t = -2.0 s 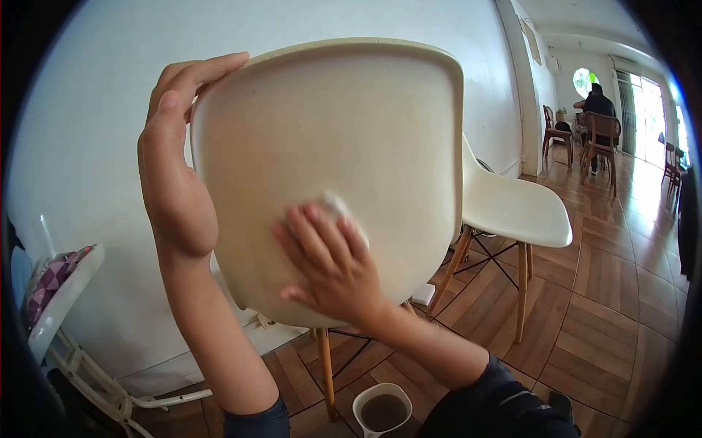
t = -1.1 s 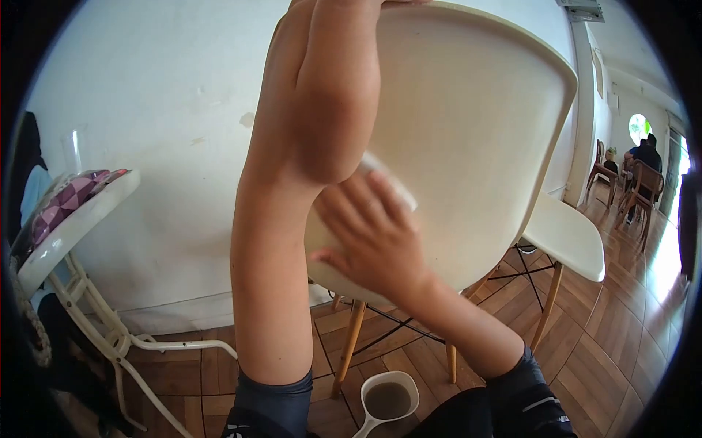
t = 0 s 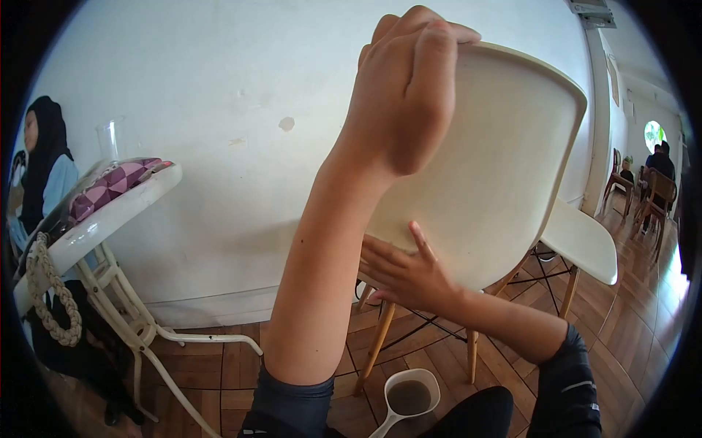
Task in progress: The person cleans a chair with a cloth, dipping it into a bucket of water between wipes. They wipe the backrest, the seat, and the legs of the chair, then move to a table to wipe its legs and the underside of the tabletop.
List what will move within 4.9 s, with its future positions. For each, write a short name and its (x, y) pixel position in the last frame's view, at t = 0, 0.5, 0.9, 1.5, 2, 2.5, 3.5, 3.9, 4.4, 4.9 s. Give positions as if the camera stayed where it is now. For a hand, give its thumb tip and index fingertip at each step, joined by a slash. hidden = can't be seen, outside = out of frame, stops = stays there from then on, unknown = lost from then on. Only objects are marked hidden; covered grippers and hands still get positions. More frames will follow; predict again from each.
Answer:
small white cleaning cloth: (450, 170) (443, 177) (444, 169) (389, 279) (441, 390) (415, 375) (403, 385) (409, 383) (416, 383) (416, 383)
left hand: (451, 28)/(471, 36) (460, 18)/(473, 37) (460, 23)/(473, 36) (479, 45)/(475, 47) (394, 407)/(393, 392) (397, 434)/(403, 423) (396, 425)/(402, 416) stops
right hand: (374, 294)/(356, 255) (394, 239)/(399, 183) (407, 225)/(406, 175) (402, 292)/(381, 286) (448, 373)/(440, 366) (412, 381)/(412, 367) (388, 387)/(402, 380) (403, 374)/(403, 384) (408, 373)/(407, 388) (409, 373)/(407, 387)

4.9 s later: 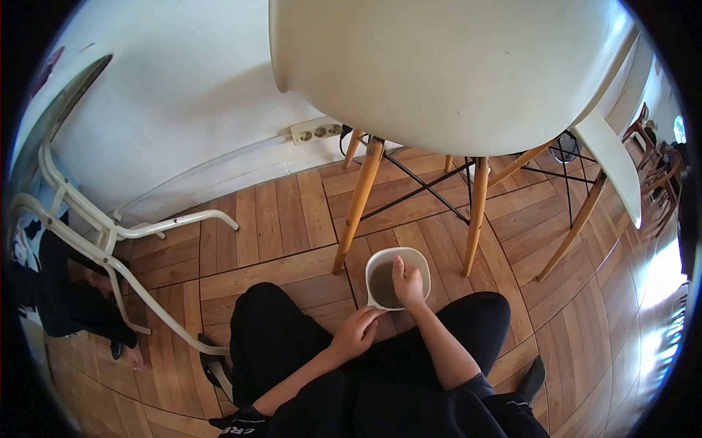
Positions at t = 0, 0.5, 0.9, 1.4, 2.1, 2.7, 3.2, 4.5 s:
small white cleaning cloth: (404, 268) (404, 266) (408, 266) (401, 263) (399, 262) (403, 262) (399, 273) outside
left hand: (376, 322)/(384, 310) (372, 317)/(379, 305) (375, 323)/(384, 311) (393, 302)/(402, 286) (378, 242)/(381, 225) (397, 254)/(398, 239) (396, 261)/(399, 248) (369, 189)/(361, 163)
right hand: (397, 255)/(394, 272) (395, 254)/(393, 269) (403, 253)/(396, 259) (386, 257)/(393, 260) (381, 258)/(393, 252) (397, 259)/(398, 258) (395, 272)/(395, 263) (442, 22)/outside

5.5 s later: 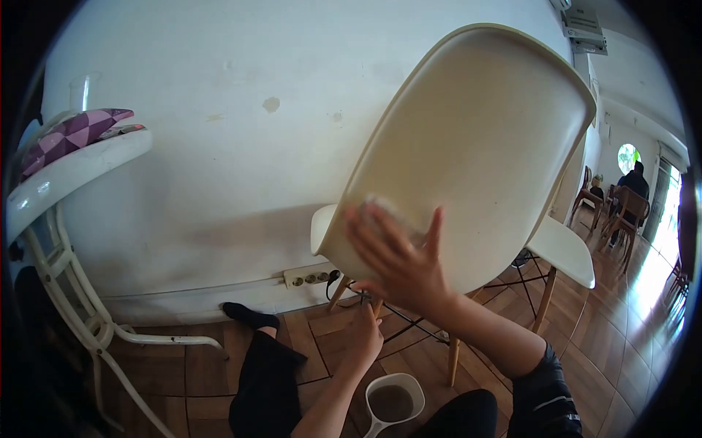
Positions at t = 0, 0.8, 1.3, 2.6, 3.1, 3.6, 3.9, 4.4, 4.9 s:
small white cleaning cloth: (386, 219) (547, 95) (571, 145) (466, 293) (501, 269) (443, 291) (406, 289) (441, 295) (429, 296)
right hand: (350, 286)/(350, 225) (512, 121)/(526, 70) (563, 155)/(577, 128) (485, 293)/(485, 279) (506, 282)/(511, 258) (469, 286)/(467, 287) (448, 290)/(418, 273) (471, 288)/(450, 259) (450, 284)/(435, 265)

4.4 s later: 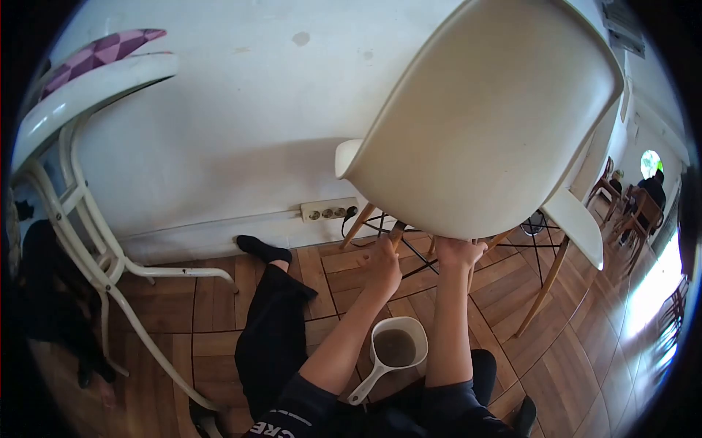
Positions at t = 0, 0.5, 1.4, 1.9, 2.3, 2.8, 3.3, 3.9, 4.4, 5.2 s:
small white cleaning cloth: (458, 240) (447, 238) (590, 183) (400, 149) (385, 171) (514, 19) (600, 81) (570, 167) (504, 149) (510, 111)
right hand: (489, 237)/(471, 204) (469, 230)/(456, 208) (571, 180)/(611, 177) (361, 193)/(364, 147) (393, 217)/(364, 177) (492, 85)/(490, 16) (575, 104)/(596, 65) (565, 182)/(575, 156) (454, 200)/(487, 144) (455, 169)/(484, 105)

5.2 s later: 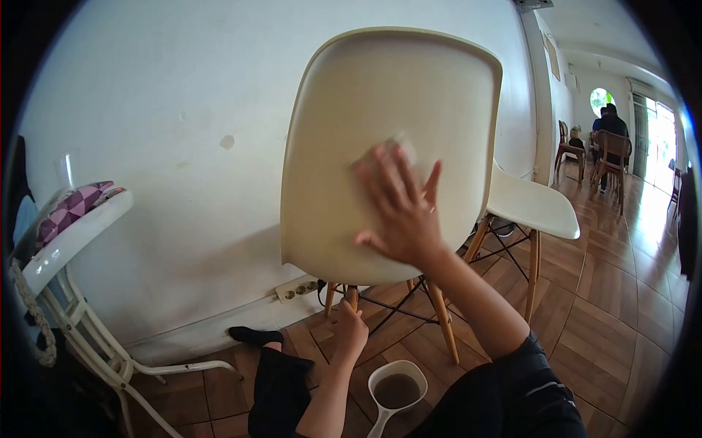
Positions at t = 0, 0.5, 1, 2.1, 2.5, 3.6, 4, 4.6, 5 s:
small white cleaning cloth: (384, 160) (447, 200) (310, 217) (429, 259) (357, 226) (447, 223) (425, 273) (459, 248) (485, 145)
right hand: (349, 234)/(359, 166) (414, 238)/(430, 188) (299, 278)/(294, 218) (399, 294)/(399, 262) (340, 280)/(336, 231) (416, 255)/(439, 209) (395, 300)/(404, 264) (429, 268)/(451, 236) (451, 156)/(485, 125)

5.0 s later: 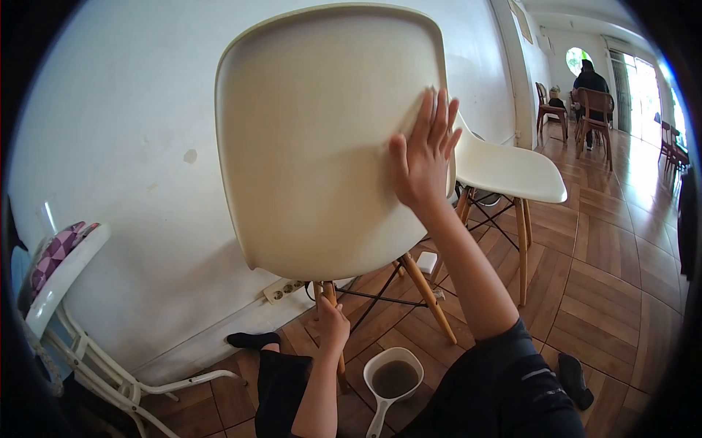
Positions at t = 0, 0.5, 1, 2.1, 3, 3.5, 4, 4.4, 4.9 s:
small white cleaning cloth: (432, 115) (446, 173) (441, 163) (373, 230) (420, 153) (420, 219) (410, 250) (384, 248) (396, 230)
right hand: (392, 133)/(431, 93) (435, 177)/(451, 160) (417, 166)/(446, 143) (358, 275)/(353, 235) (375, 199)/(405, 145) (388, 255)/(396, 213) (388, 278)/(397, 244) (361, 288)/(366, 246) (368, 268)/(385, 221)

